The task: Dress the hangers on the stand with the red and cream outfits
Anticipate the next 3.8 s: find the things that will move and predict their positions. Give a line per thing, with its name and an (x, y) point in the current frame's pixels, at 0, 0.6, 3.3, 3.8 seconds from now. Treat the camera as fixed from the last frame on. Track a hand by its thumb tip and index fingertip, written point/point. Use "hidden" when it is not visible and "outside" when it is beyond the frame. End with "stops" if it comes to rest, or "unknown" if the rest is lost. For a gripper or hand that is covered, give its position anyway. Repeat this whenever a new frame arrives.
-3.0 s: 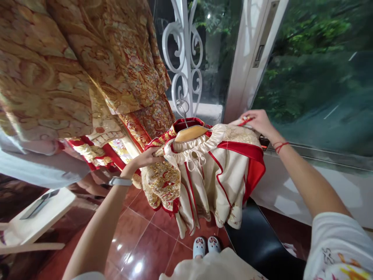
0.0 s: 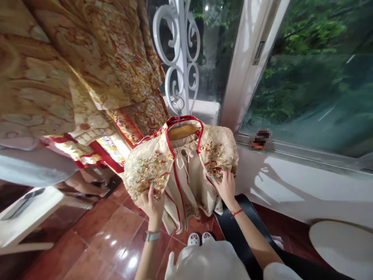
cream embroidered jacket with red trim: (160, 162) (174, 168) (175, 163) (169, 165)
left hand: (161, 190)/(155, 186) (193, 194)/(191, 184) (132, 198)/(132, 199) (118, 209)/(115, 212)
right hand: (216, 177)/(219, 175) (198, 192)/(193, 193) (182, 175)/(182, 179) (183, 155)/(177, 154)

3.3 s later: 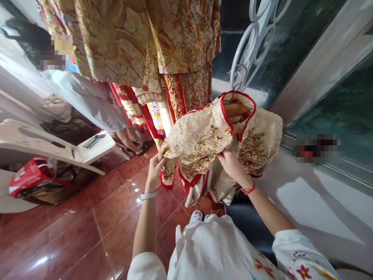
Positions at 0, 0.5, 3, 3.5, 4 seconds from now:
cream embroidered jacket with red trim: (210, 140) (208, 138) hidden hidden (202, 143)
left hand: (167, 157)/(166, 158) (159, 160)/(156, 162) unknown
right hand: (215, 153)/(214, 156) (226, 131)/(220, 128) unknown

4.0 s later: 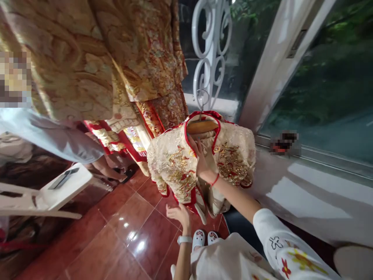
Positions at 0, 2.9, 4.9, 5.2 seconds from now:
cream embroidered jacket with red trim: (186, 159) (219, 145) (211, 158) (203, 158)
right hand: (185, 159)/(184, 150) (230, 185)/(235, 183) unknown

